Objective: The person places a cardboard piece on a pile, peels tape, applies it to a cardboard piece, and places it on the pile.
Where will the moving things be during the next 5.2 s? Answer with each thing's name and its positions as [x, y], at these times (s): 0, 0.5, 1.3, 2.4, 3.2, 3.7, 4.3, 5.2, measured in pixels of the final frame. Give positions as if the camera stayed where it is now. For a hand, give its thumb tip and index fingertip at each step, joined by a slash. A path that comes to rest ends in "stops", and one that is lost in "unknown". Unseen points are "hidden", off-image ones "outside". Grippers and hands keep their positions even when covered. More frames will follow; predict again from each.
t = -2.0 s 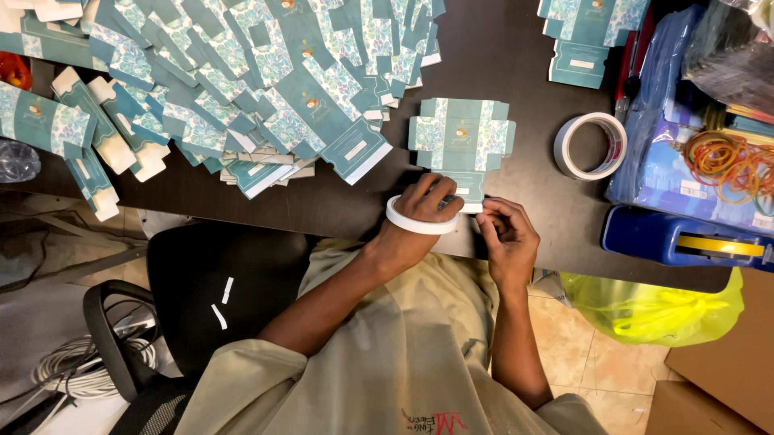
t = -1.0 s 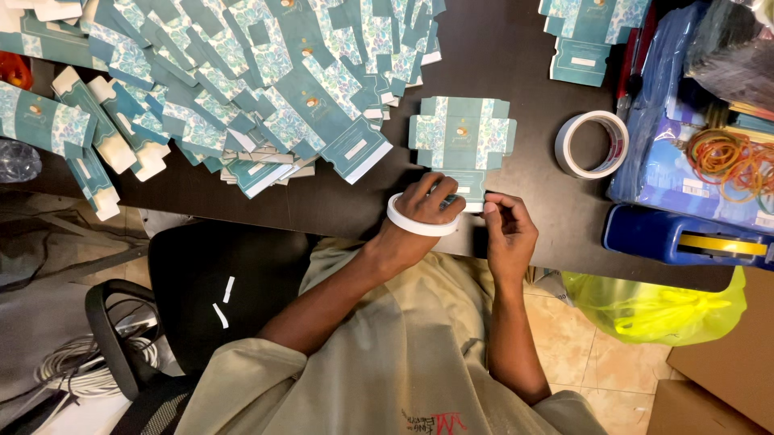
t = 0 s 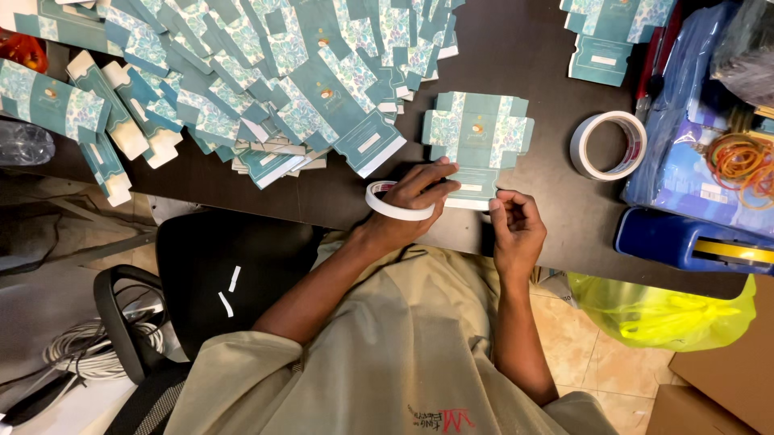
thin white tape roll: [400, 201] [400, 207] [392, 213] [286, 226] [411, 222] [412, 222] [421, 215] [427, 219]
teal floral cardboard box blank: [476, 138] [479, 139] [482, 139] [426, 44] [347, 44] stops
left hand: [443, 192]/[459, 188] [447, 195]/[460, 189] [428, 210]/[461, 188] [346, 137]/[348, 134] [459, 203]/[491, 172] [476, 221]/[474, 218] [480, 205]/[473, 198] [483, 210]/[474, 204]
right hand: [494, 201]/[501, 195] [450, 196]/[480, 171] [446, 192]/[467, 172] [536, 206]/[518, 192] [487, 223]/[470, 211] [486, 221]/[485, 222] [491, 215]/[505, 195] [491, 212]/[500, 199]

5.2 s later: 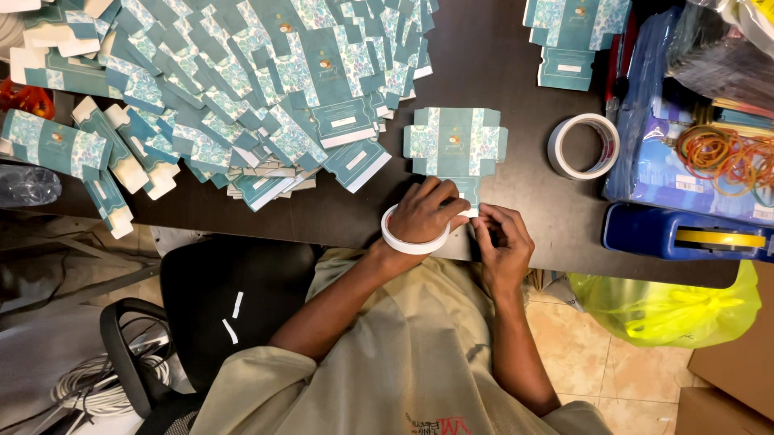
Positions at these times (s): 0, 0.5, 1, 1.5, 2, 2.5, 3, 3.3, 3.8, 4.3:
thin white tape roll: [416, 230] [416, 228] [416, 228] [375, 215] [376, 219] [378, 225] [373, 220] [376, 228] [375, 239] [392, 238]
left hand: [469, 217]/[459, 212] [467, 216]/[457, 212] [466, 218]/[456, 212] [428, 204]/[439, 201] [428, 204]/[439, 202] [429, 207]/[439, 201] [415, 208]/[437, 204] [413, 214]/[439, 203] [420, 215]/[440, 204] [448, 213]/[439, 208]
right hand: [476, 218]/[483, 205] [479, 218]/[484, 206] [477, 206]/[482, 204] [477, 206]/[483, 205] [478, 205]/[484, 205] [461, 208]/[485, 193] [429, 204]/[445, 183] [429, 205]/[446, 181] [453, 205]/[454, 186] [513, 208]/[498, 193]

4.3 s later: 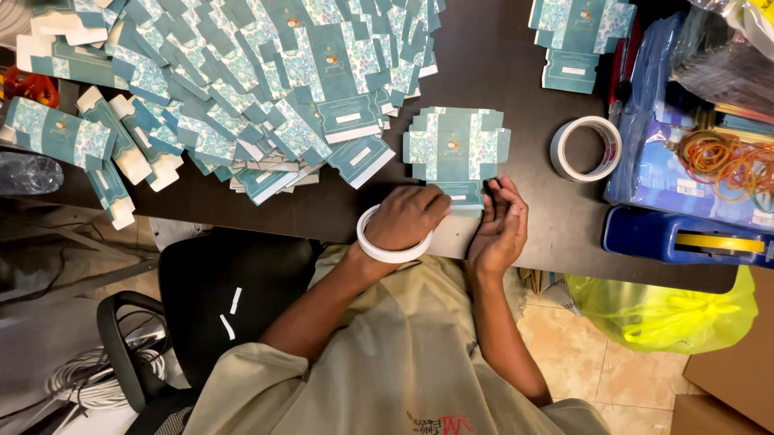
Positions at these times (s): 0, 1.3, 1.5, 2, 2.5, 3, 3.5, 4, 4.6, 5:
thin white tape roll: [394, 234] [401, 251] [393, 251] [403, 240] [414, 224] [420, 222] [422, 223] [414, 216] [375, 218] [375, 218]
teal floral cardboard box blank: [455, 150] [236, 74] stops
left hand: [450, 211]/[442, 205] [455, 244]/[457, 240] [456, 241]/[459, 230] [465, 241]/[460, 231] [469, 211]/[458, 208] [473, 214]/[458, 212] [475, 216]/[459, 212] [470, 224]/[459, 209] [424, 199]/[437, 189] [425, 199]/[438, 186]
right hand: [515, 207]/[501, 192] [452, 246]/[452, 241] [459, 240]/[460, 233] [471, 236]/[472, 230] [497, 220]/[501, 202] [485, 216]/[486, 202] [486, 215]/[485, 202] [481, 206]/[486, 204] stops

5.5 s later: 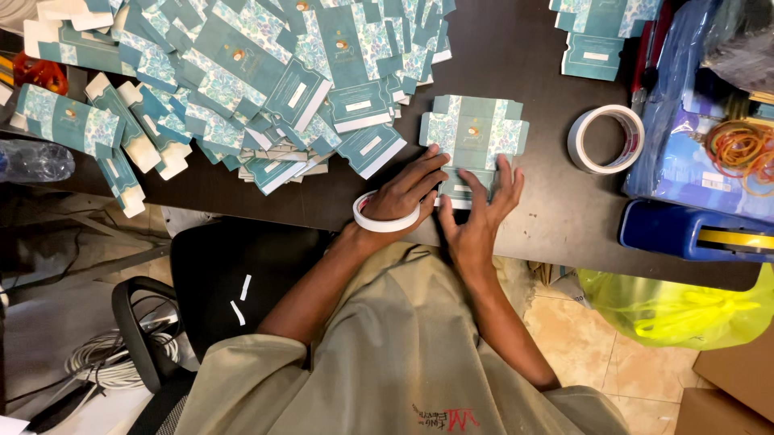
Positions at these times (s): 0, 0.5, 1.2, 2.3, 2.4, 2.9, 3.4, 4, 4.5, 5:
thin white tape roll: [387, 210] [393, 216] [397, 216] [320, 219] [363, 229] [423, 214] [416, 216] stops
teal floral cardboard box blank: [473, 139] [474, 138] [472, 139] [308, 36] stops
left hand: [437, 189]/[449, 175] [434, 198]/[453, 181] [454, 214]/[445, 185] [396, 192]/[398, 145] [424, 232]/[441, 153] [468, 213]/[483, 193] [479, 204]/[467, 200] [471, 207]/[459, 204] stops
right hand: [446, 193]/[463, 172] [441, 192]/[457, 170] [514, 199]/[495, 183] [527, 211]/[507, 204] [496, 213]/[478, 199] [482, 221]/[489, 212] [520, 203]/[523, 198] [498, 208]/[498, 197] stops

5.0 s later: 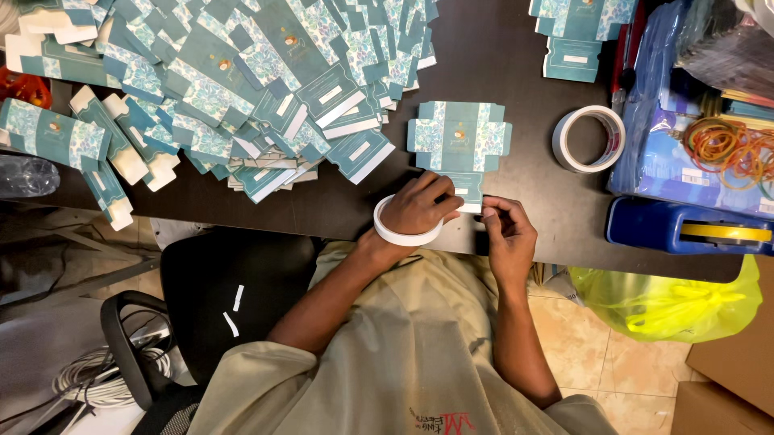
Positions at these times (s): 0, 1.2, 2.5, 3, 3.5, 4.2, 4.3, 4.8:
thin white tape roll: [408, 220] [408, 222] [379, 219] [380, 221] [377, 220] [378, 226] [386, 227] [357, 229]
left hand: [463, 210]/[450, 208] [463, 211]/[454, 207] [434, 202]/[443, 199] [435, 204]/[444, 200] [422, 201]/[442, 200] [433, 210]/[446, 192] [442, 217]/[447, 190] [429, 184]/[430, 178]
right hand: [489, 211]/[486, 201] [489, 209]/[487, 201] [483, 203]/[487, 203] [464, 207]/[491, 185] [435, 201]/[467, 178] [482, 203]/[491, 184] [494, 207]/[497, 188] [508, 208]/[500, 193]

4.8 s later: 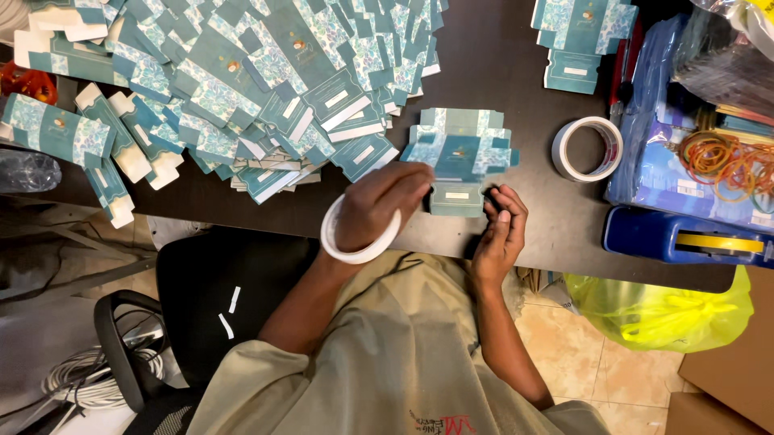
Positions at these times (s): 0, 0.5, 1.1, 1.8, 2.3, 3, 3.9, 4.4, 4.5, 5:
thin white tape roll: [360, 228] [317, 250] [398, 236] [412, 224] [416, 224] [417, 224] [381, 213] stops
teal floral cardboard box blank: [458, 153] [318, 87] stops
left hand: [432, 185]/[434, 180] [364, 199]/[369, 178] [447, 227]/[452, 212] [466, 213]/[456, 209] [465, 215]/[454, 213] [466, 212]/[454, 210] [435, 201]/[444, 195] stops
right hand: [508, 212]/[499, 197] [488, 218]/[490, 210] [456, 229]/[461, 222] [491, 210]/[490, 201] [489, 211]/[488, 201] [489, 210]/[488, 201] [480, 207]/[484, 202] [480, 207]/[485, 203] [480, 207]/[486, 203] [438, 203]/[449, 184]

